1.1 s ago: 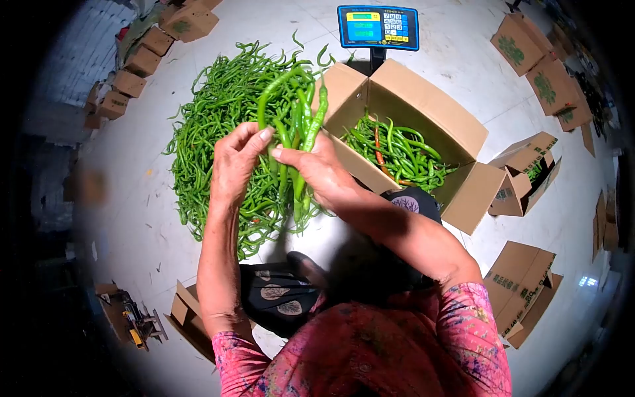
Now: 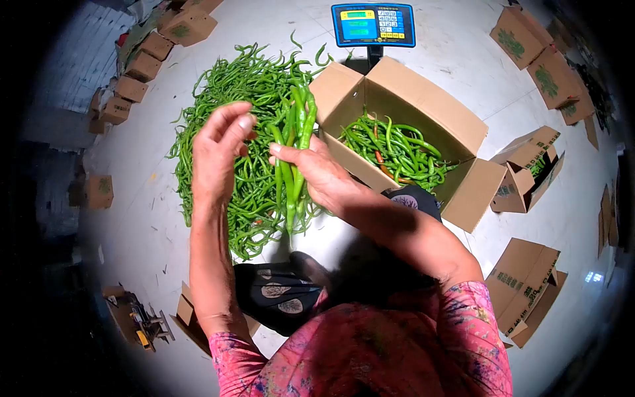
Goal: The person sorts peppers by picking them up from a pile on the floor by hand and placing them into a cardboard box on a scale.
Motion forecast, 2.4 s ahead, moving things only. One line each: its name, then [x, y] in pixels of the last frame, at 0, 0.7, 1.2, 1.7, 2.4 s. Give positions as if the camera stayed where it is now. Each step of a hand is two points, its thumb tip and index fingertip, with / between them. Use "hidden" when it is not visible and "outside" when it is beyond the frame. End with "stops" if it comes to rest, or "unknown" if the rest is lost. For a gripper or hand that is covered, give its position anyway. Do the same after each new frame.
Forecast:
bunch of long green peppers: [297, 144] [303, 131] [230, 160] [265, 146] [331, 107]
long green pepper: [284, 167] [270, 163] [309, 146] [391, 134] hidden
left hand: [250, 117]/[249, 109] [267, 161]/[268, 153] [302, 131]/[305, 134] [383, 113]/[379, 122] [277, 130]/[280, 121]
right hand: [275, 146]/[273, 138] [281, 137]/[285, 128] [253, 215]/[241, 177] [281, 214]/[256, 193] [307, 124]/[305, 120]

